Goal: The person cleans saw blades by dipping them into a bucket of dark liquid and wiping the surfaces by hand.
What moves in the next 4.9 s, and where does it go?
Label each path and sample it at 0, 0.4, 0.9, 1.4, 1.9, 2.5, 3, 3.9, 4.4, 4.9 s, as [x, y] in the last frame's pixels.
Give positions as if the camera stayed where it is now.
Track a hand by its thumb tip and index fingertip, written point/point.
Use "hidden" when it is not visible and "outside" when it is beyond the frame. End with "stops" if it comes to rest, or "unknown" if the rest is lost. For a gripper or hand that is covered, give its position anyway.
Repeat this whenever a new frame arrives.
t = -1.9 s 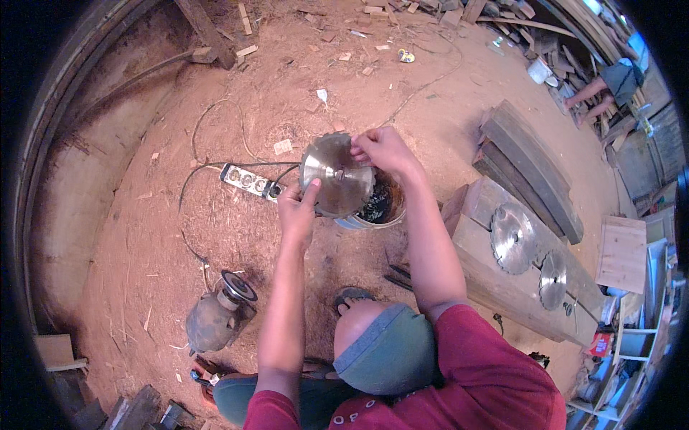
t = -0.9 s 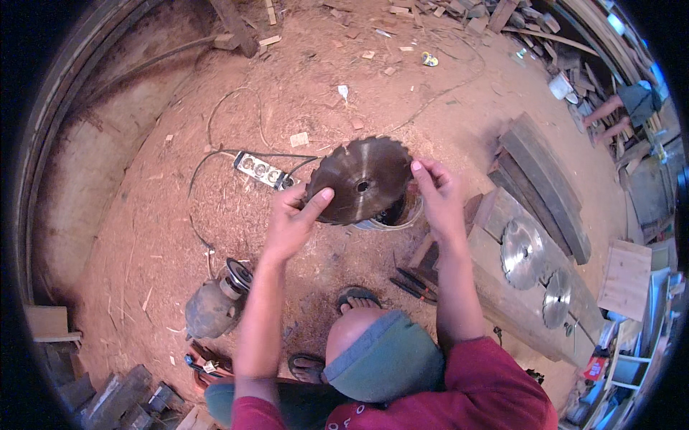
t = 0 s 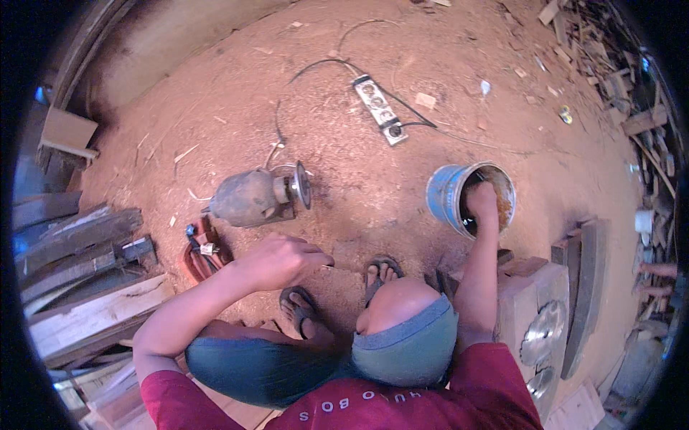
toothed steel circular saw blade: [332, 268] [322, 258] [313, 207] [342, 196] [297, 191] [272, 217] [268, 221] [270, 222] [270, 230] [276, 225]
left hand: [311, 271]/[330, 258] [302, 266]/[318, 256] [300, 224]/[307, 214] [314, 238]/[343, 221] [250, 197]/[240, 163] [254, 235]/[253, 228] [248, 235]/[247, 228] [246, 238]/[243, 230] [243, 237]/[238, 229] [248, 240]/[239, 223]
right hand: [473, 186]/[474, 192] [486, 177]/[484, 189] [322, 181]/[323, 188] [408, 167]/[384, 174] [342, 181]/[338, 168] [302, 206]/[293, 198] [298, 217]/[284, 209] [305, 212]/[295, 204] [307, 210]/[301, 198] [303, 209]/[298, 197]

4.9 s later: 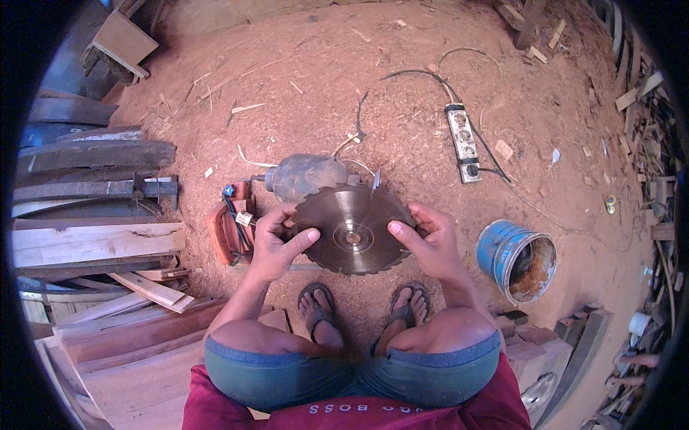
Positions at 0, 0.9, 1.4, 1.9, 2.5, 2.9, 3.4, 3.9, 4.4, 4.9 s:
toothed steel circular saw blade: [352, 232] [352, 233] [352, 232] [351, 233] [349, 255] stops
left hand: [313, 235]/[305, 213] [313, 237]/[307, 225] [313, 238]/[310, 226] [315, 236]/[311, 223] [332, 238]/[327, 228] stops
right hand: [392, 228]/[386, 212] [392, 236]/[391, 225] [391, 237]/[389, 225] [393, 232]/[389, 220] [377, 239]/[374, 239] [377, 236]/[375, 236] stops

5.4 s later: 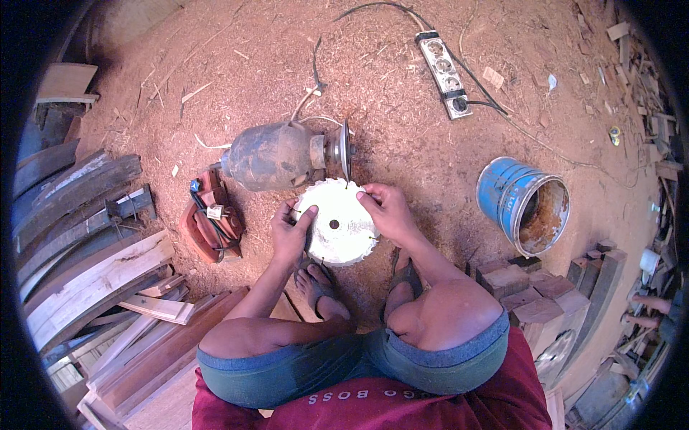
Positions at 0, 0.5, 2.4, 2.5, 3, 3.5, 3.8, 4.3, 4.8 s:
toothed steel circular saw blade: [335, 223] [335, 223] [323, 239] [324, 239] [324, 239] [322, 233] [329, 226] [336, 226] [334, 221]
left hand: [313, 209]/[307, 201] [314, 208]/[307, 201] [296, 219]/[286, 204] [298, 219]/[288, 204] [298, 219]/[290, 203] [296, 219]/[288, 205] [294, 219]/[284, 205] [315, 211]/[308, 203] [316, 205]/[310, 197]
right hand: [358, 195]/[358, 195] [359, 194]/[359, 194] [357, 217]/[354, 174] [357, 219]/[355, 176] [357, 219]/[359, 176] [360, 216]/[365, 179] [361, 209]/[360, 200] [363, 201]/[362, 197] [361, 196]/[360, 190]

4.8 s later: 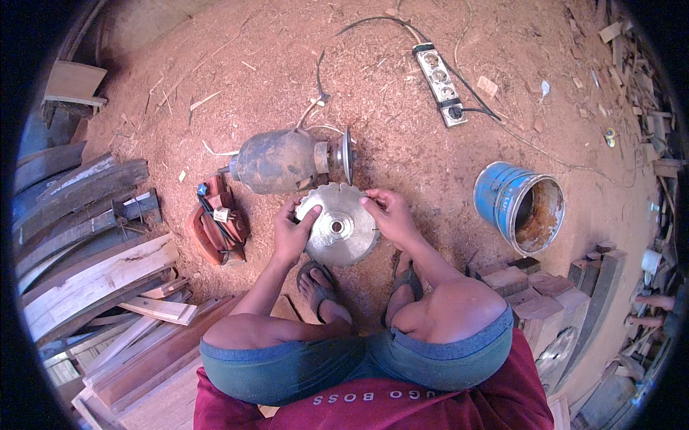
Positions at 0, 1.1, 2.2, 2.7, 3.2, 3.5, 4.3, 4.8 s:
left hand: [319, 208]/[314, 201] [305, 231]/[295, 227] [317, 205]/[311, 196] stops
right hand: [363, 200]/[362, 196] [370, 235]/[367, 225] [361, 198]/[361, 199] stops

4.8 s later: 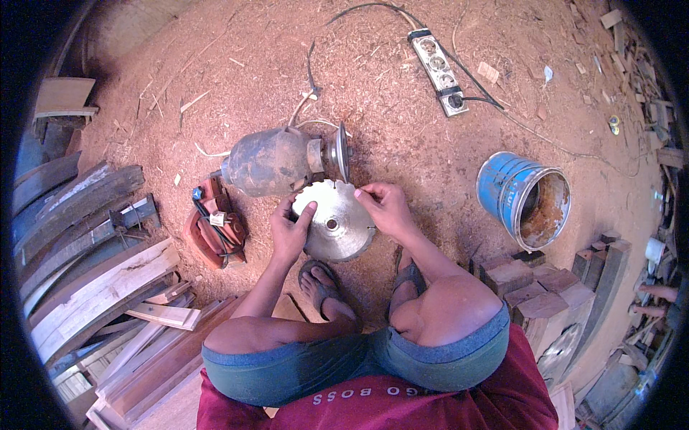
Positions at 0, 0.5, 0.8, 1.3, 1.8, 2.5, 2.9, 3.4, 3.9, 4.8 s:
toothed steel circular saw blade: [333, 221] [332, 221] [332, 222] [332, 221] [332, 222] [317, 240] [321, 242] [329, 229] [335, 224] [330, 219]
left hand: [313, 204]/[309, 198] [313, 205]/[308, 197] [313, 204]/[307, 195] [313, 204]/[307, 195] [313, 204]/[308, 195] [292, 218]/[283, 204] [296, 220]/[289, 207] [298, 216]/[294, 211] [314, 211]/[308, 206] [305, 222]/[292, 217]
right hand: [357, 193]/[358, 195] [357, 193]/[358, 194] [357, 192]/[357, 194] [357, 192]/[357, 195] [357, 192]/[357, 194] [352, 217]/[341, 181] [354, 222]/[345, 186] [357, 204]/[355, 196] [357, 196]/[355, 195] [359, 222]/[359, 214]

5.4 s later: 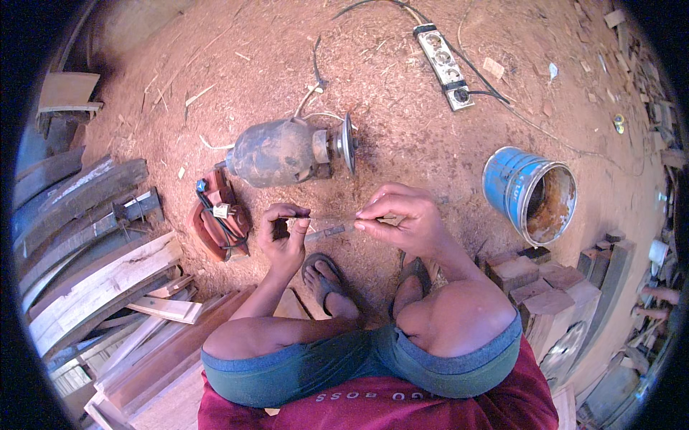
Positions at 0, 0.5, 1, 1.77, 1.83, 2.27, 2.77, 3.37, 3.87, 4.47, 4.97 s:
left hand: [305, 218]/[291, 213] [321, 203]/[314, 197] stops
right hand: [362, 226]/[361, 215] [365, 191]/[364, 191] [362, 185]/[362, 186] [361, 185]/[362, 185] [361, 185]/[361, 185] [360, 185]/[361, 185] [360, 185]/[361, 185] [360, 184]/[361, 184] [360, 184]/[361, 184] [359, 184]/[361, 184] [355, 198]/[355, 158]

